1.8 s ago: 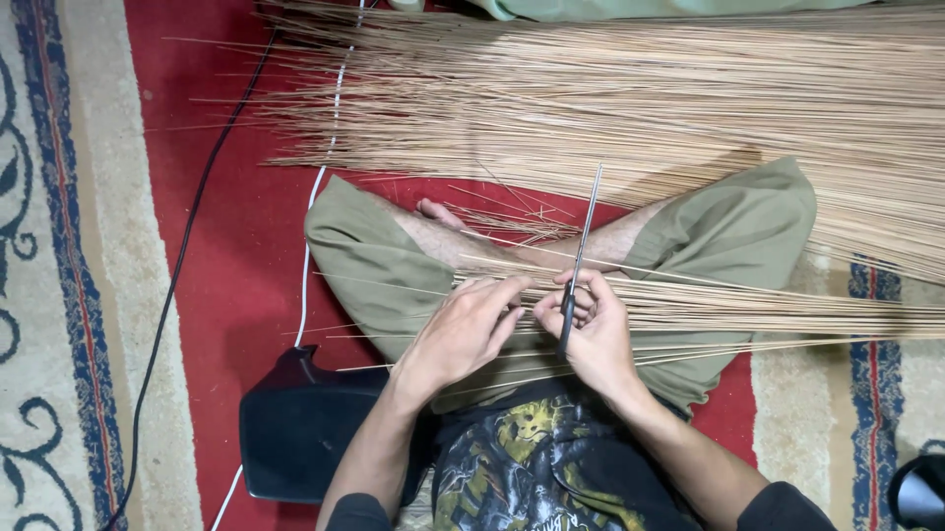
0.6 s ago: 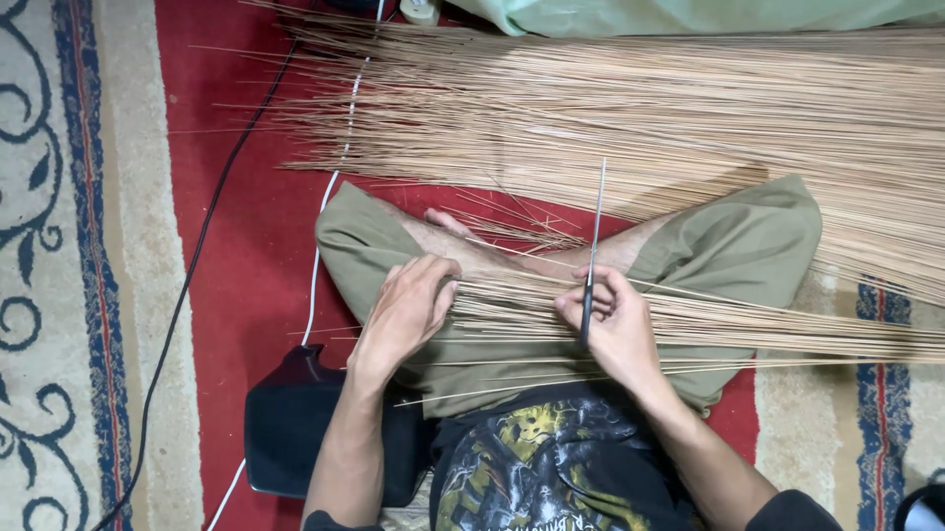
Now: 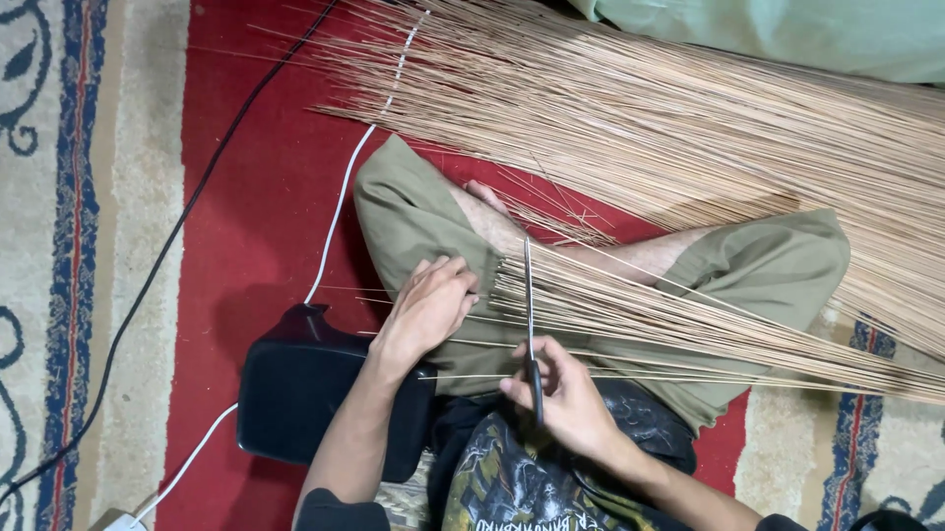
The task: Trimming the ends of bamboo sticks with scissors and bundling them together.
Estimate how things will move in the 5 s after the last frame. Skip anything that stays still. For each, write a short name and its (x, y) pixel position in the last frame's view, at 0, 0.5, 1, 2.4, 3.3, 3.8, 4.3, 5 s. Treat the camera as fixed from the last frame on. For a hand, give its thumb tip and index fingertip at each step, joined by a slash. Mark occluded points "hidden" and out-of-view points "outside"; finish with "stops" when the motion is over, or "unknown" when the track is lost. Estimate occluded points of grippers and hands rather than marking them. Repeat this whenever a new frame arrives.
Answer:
black-handled scissors: (532, 348) (499, 377) (501, 377) (494, 352) (492, 352) (542, 326) (632, 283) (651, 261)
tied bundle of bamboo sticks: (709, 332) (711, 325) (711, 324) (706, 320) (703, 317) (716, 324) (731, 347) (721, 346)
left hand: (468, 297)/(469, 291) (471, 289)/(471, 287) (471, 288)/(481, 282) (468, 289)/(473, 285) (464, 290)/(473, 283) (480, 287)/(490, 275) (564, 298)/(570, 300) (693, 425)/(694, 374)
right hand: (505, 388)/(512, 358) (495, 384)/(480, 404) (491, 400)/(485, 409) (482, 365)/(474, 368) (469, 369)/(472, 372) (508, 357)/(518, 332) (584, 308)/(612, 285) (618, 282)/(641, 264)

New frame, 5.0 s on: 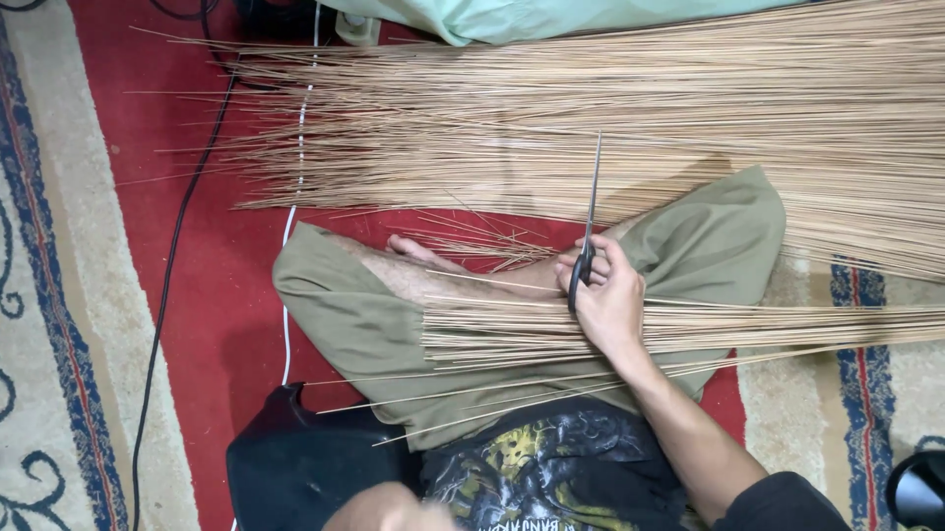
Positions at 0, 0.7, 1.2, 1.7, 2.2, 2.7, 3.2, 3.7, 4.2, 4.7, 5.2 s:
black-handled scissors: (588, 239) (549, 265) (502, 316) (483, 390) (480, 413) (469, 395) (457, 379) (458, 378) (460, 376) (461, 374) (479, 359)
tied bundle of bamboo sticks: (682, 326) (682, 326) (682, 326) (682, 326) (663, 296) (664, 295) (659, 298) stops
left hand: (561, 436)/(541, 388) (470, 512)/(458, 499) outside (426, 349)/(418, 330) (427, 326)/(423, 317) (427, 328)/(425, 319) (426, 330)/(423, 322) (424, 331)/(423, 323) (424, 331)/(423, 322) (422, 330)/(422, 315) (419, 332)/(420, 325)
right hand: (560, 270)/(580, 244) (521, 299)/(537, 271) (478, 353)/(488, 320) (466, 441)/(471, 410) (462, 461)/(476, 437) (457, 412)/(458, 422) (438, 402)/(442, 395) (437, 400)/(445, 390) (436, 405)/(449, 396) (441, 403)/(452, 397) (453, 390)/(463, 357)

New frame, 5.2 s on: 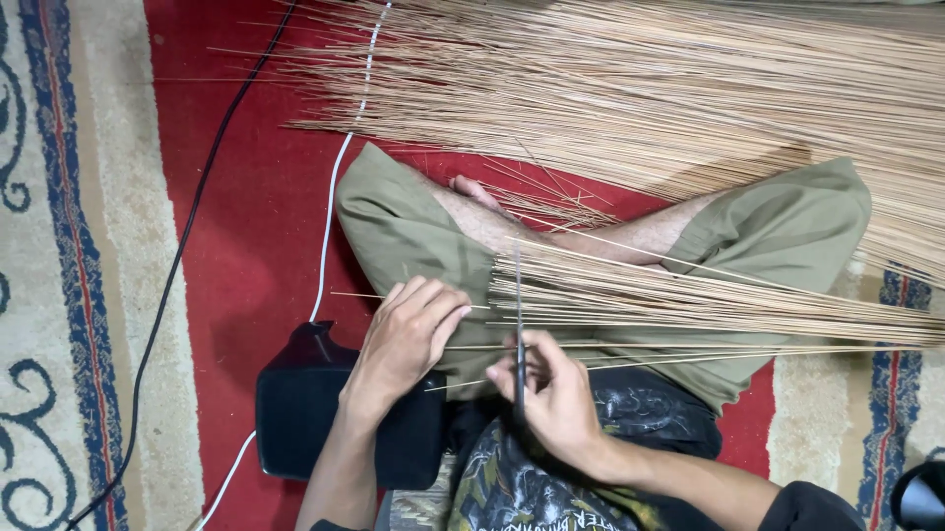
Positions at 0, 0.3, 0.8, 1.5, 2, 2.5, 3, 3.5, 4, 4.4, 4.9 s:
black-handled scissors: (520, 345) (554, 298) (612, 271) (647, 232) (543, 320) (528, 328) (540, 326) (494, 389) (482, 363) (476, 343) (474, 341)
tied bundle of bamboo sticks: (712, 308) (720, 311) (739, 322) (719, 311) (719, 311) (709, 299) (707, 295) stops
left hand: (464, 310)/(465, 303) (501, 316)/(502, 316) (542, 285)/(539, 285) (518, 266)/(514, 230) (462, 351)/(455, 328) (468, 329)/(463, 322) (456, 303)/(454, 299) (453, 305)/(454, 297) (454, 301)/(453, 295) (455, 295)/(455, 288) (457, 297)/(456, 288)
right hand: (490, 374)/(501, 341) (525, 325)/(538, 300) (581, 298)/(597, 275) (618, 260)/(639, 234) (536, 350)/(541, 322) (548, 351)/(540, 318) (522, 367)/(530, 329) (486, 408)/(481, 414) (466, 382)/(467, 375) (460, 365)/(461, 351) (459, 361)/(463, 345)

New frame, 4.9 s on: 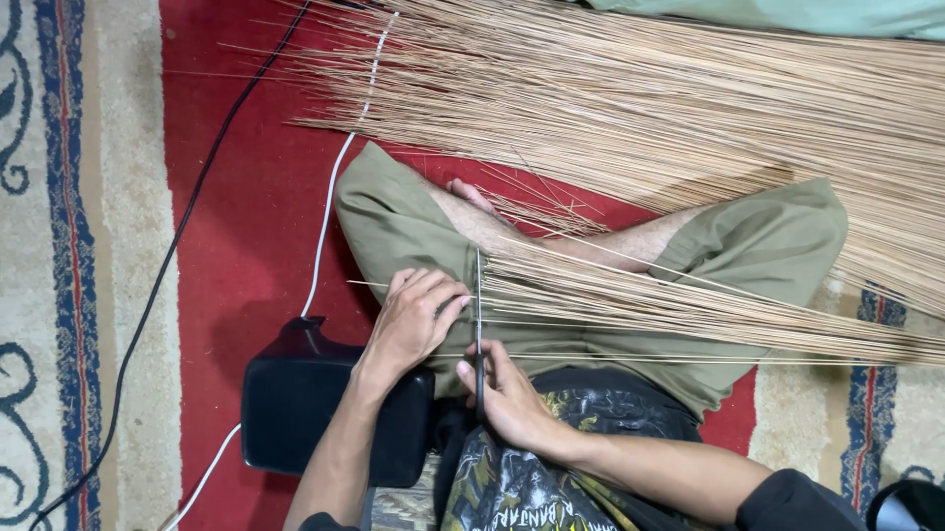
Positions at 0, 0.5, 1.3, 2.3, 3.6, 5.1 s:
black-handled scissors: (478, 348) (480, 353) (480, 355) (522, 322) (671, 245) (618, 338)
tied bundle of bamboo sticks: (706, 316) (705, 318) (706, 317) (714, 315) (752, 341) (731, 335)
left hand: (464, 302)/(464, 294) (464, 303)/(468, 291) (463, 305)/(467, 295) (467, 315)/(476, 300) (569, 253)/(574, 248) (527, 358)/(575, 288)
right hand: (463, 366)/(467, 351) (463, 383)/(468, 367) (464, 389)/(466, 374) (492, 353)/(504, 324) (627, 274)/(650, 250) (627, 376)/(642, 329)

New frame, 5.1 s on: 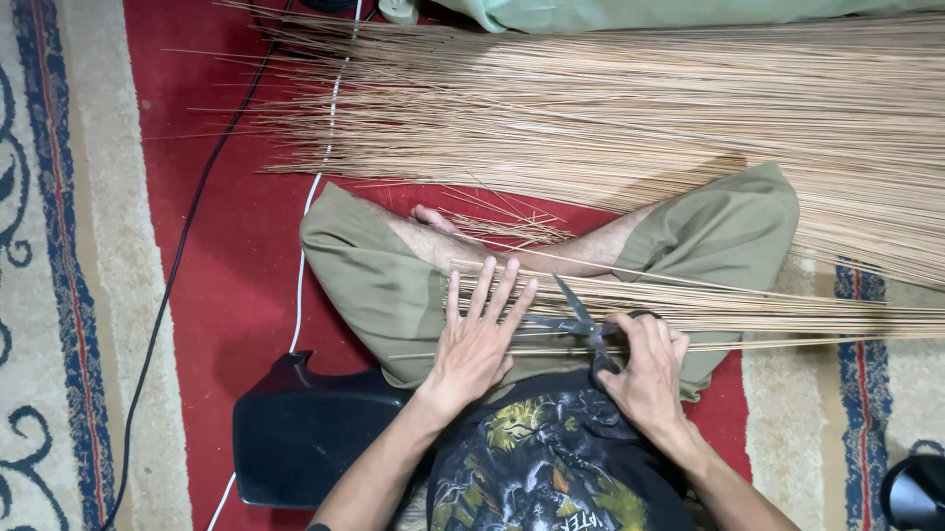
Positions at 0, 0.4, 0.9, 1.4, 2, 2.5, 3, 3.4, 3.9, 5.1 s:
black-handled scissors: (589, 327) (654, 279) (605, 272) (516, 309) (469, 360) (459, 340) (444, 307) (443, 301) (443, 302) (470, 300)
tied bundle of bamboo sticks: (694, 310) (703, 302) (700, 278) (685, 276) (674, 270) (673, 267) (675, 269) (676, 266) (674, 266) (674, 275)
left hand: (502, 357)/(533, 282) (517, 282)/(529, 253) (515, 255)/(520, 251) (468, 258)/(461, 252) (440, 270)/(443, 238) (423, 271)/(434, 248) (435, 269)/(433, 267) (435, 266)/(432, 266) (431, 265)/(431, 267) (415, 260)/(433, 251)
right hand: (604, 365)/(608, 315) (648, 311)/(671, 272) (568, 317)/(609, 273) (486, 350)/(506, 306) (454, 389)/(456, 375) (443, 359)/(445, 350) (418, 327)/(430, 327) (417, 321)/(430, 319) (417, 327)/(431, 323) (446, 331)/(459, 310)

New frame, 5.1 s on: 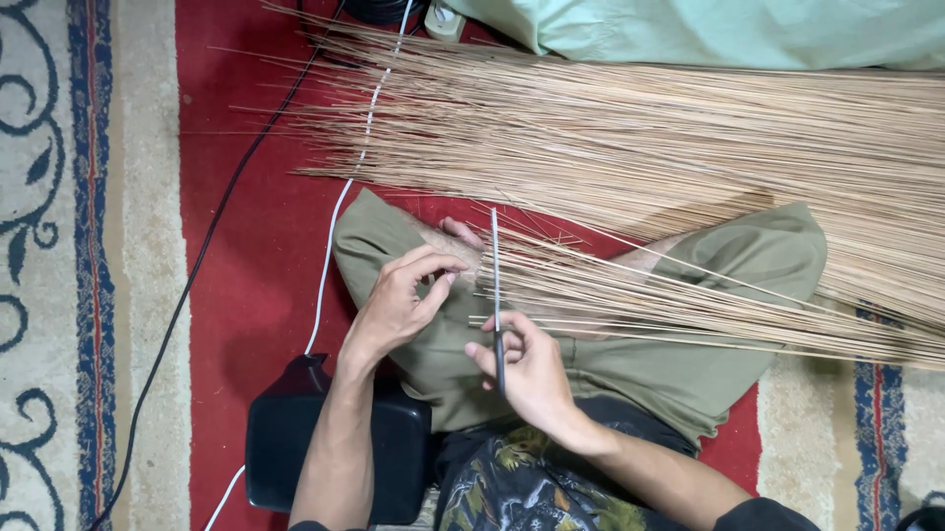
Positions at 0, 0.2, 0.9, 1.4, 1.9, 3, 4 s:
black-handled scissors: (498, 322) (561, 274) (623, 217) (634, 221) (712, 181) (748, 172) (748, 172)
tied bundle of bamboo sticks: (706, 311) (718, 319) (748, 337) (733, 331) (739, 336) (700, 312) (498, 316)
left hand: (449, 278)/(467, 271) (491, 297)/(509, 274) (603, 331)/(576, 228) (560, 344)/(588, 273) (594, 316)/(592, 306) (501, 293)/(484, 289) (424, 317)/(422, 315)
right hand: (471, 351)/(484, 331) (523, 302)/(545, 271) (615, 251)/(623, 219) (613, 261)/(626, 226) (682, 209)/(706, 190) (759, 332)/(757, 304) (657, 339)/(656, 325)

